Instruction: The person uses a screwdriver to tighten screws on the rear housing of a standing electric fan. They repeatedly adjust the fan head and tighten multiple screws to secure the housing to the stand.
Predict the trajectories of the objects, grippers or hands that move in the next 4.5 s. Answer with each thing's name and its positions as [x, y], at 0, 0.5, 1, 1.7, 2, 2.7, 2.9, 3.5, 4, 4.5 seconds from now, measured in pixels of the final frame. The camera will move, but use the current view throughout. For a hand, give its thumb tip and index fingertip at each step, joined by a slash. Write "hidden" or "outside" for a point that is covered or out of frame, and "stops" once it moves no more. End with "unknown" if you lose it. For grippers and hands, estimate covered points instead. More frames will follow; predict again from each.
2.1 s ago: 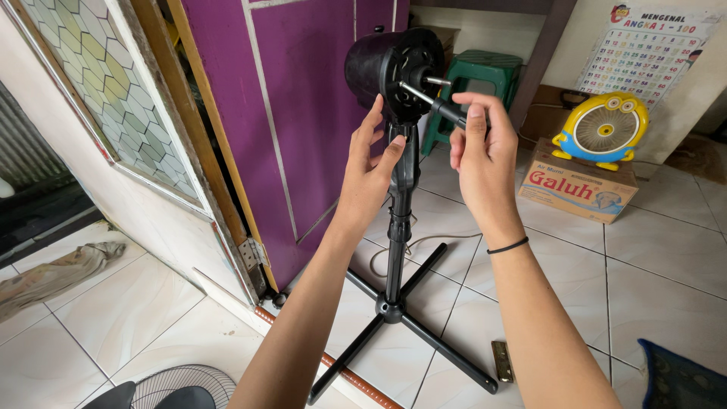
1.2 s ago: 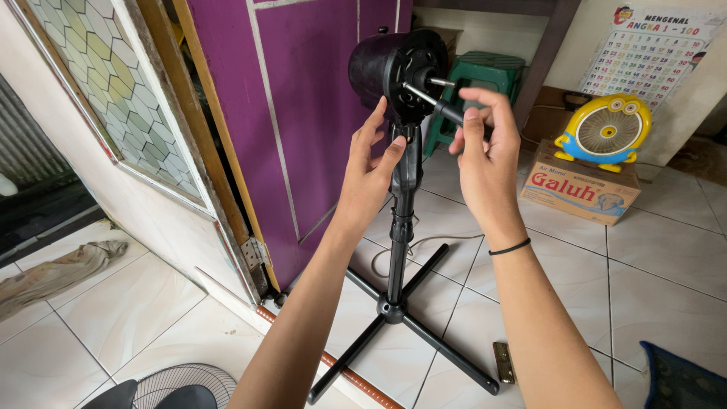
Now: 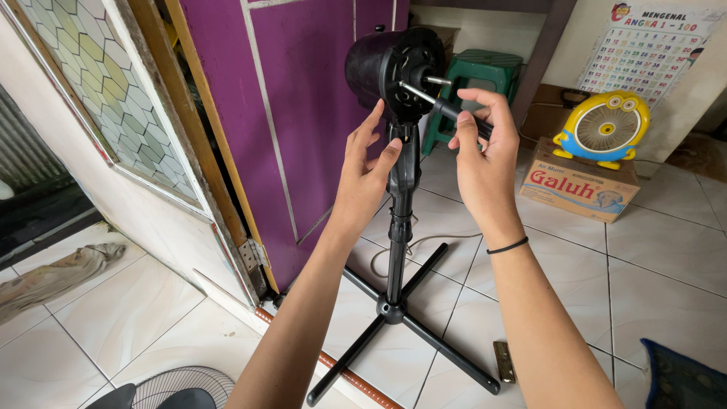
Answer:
right hand: [462, 112]/[459, 97] [461, 112]/[453, 104] [458, 108]/[465, 81] [466, 115]/[494, 76] [459, 114]/[453, 95] [456, 115]/[458, 86] [457, 115]/[460, 86] [462, 113]/[458, 86] [459, 112]/[454, 93] [459, 116]/[454, 95]

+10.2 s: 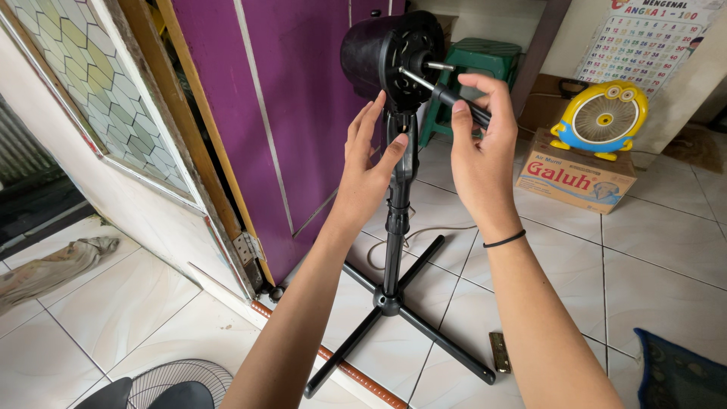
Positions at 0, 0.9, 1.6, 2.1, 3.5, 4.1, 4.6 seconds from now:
black-handled screwdriver: [444, 94] [445, 89] [446, 77] [428, 83] [406, 148] [403, 171] [405, 176]
small metal screw: hidden [399, 69] [399, 69] [399, 68] [374, 136] [373, 161] [367, 165]
left hand: [405, 139]/[381, 94] [406, 140]/[381, 93] [407, 137]/[381, 93] [407, 137]/[381, 92] [334, 152]/[308, 107] [316, 162]/[304, 120] [318, 161]/[328, 143]
right hand: [459, 104]/[462, 83] [460, 95]/[446, 77] [437, 83]/[437, 74] [422, 95]/[408, 65] [414, 164]/[384, 138] [404, 180]/[379, 159] [397, 183]/[382, 164]

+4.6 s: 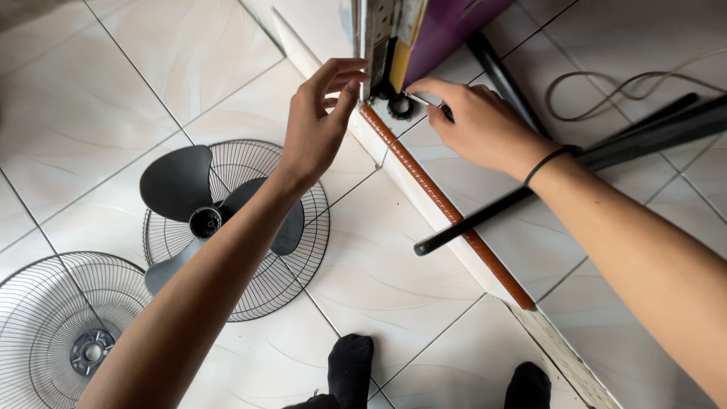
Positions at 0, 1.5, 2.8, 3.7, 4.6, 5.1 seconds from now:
black-handled screwdriver: [443, 109] hidden [516, 33] [517, 11] [513, 11] [513, 6]
left hand: [357, 82]/[367, 66] [390, 82]/[397, 71] [453, 45]/outside [449, 24]/outside [451, 21]/outside [455, 16]/outside
right hand: [434, 115]/[420, 96] [451, 110]/[432, 82] [500, 41]/[501, 26] [508, 13]/[501, 7] [508, 2]/[496, 35] outside/[500, 32]

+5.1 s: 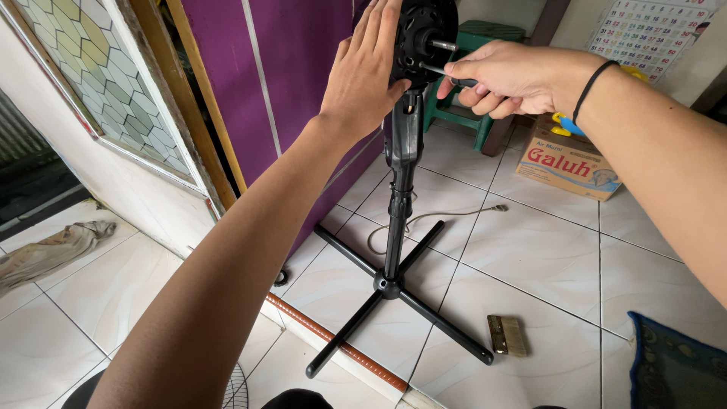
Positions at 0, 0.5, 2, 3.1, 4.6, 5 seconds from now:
black-handled screwdriver: [454, 77] [459, 76] [456, 83] [466, 66] [468, 74] [462, 76]
left hand: [405, 84]/outside [404, 84]/outside [408, 109]/[385, 18] [397, 131]/[366, 53] [421, 106]/[383, 43] [418, 112]/[389, 51]
right hand: [448, 72]/[446, 98] [448, 70]/[449, 98] [474, 74]/[465, 63] [477, 60]/[483, 58] [489, 67]/[490, 53] [479, 80]/[478, 60]

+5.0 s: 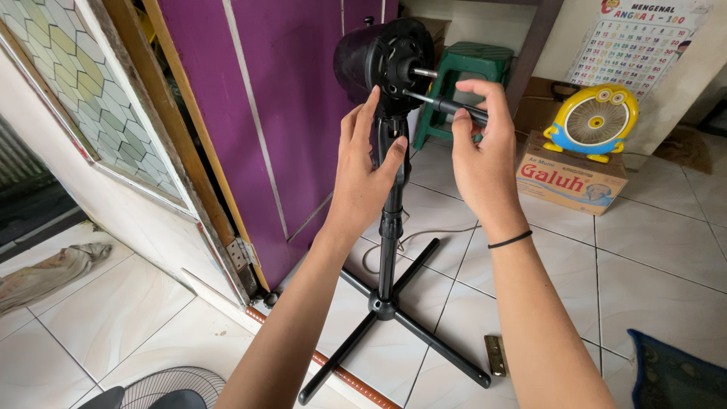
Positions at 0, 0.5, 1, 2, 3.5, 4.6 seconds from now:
left hand: [404, 140]/[374, 83] [404, 140]/[378, 87] [401, 141]/[377, 89] [405, 136]/[377, 89] [399, 135]/[369, 89] [404, 139]/[356, 95]
right hand: [461, 110]/[460, 91] [464, 104]/[453, 104] [469, 104]/[464, 88] [464, 108]/[451, 106] [459, 115]/[460, 96] [460, 111]/[449, 106]

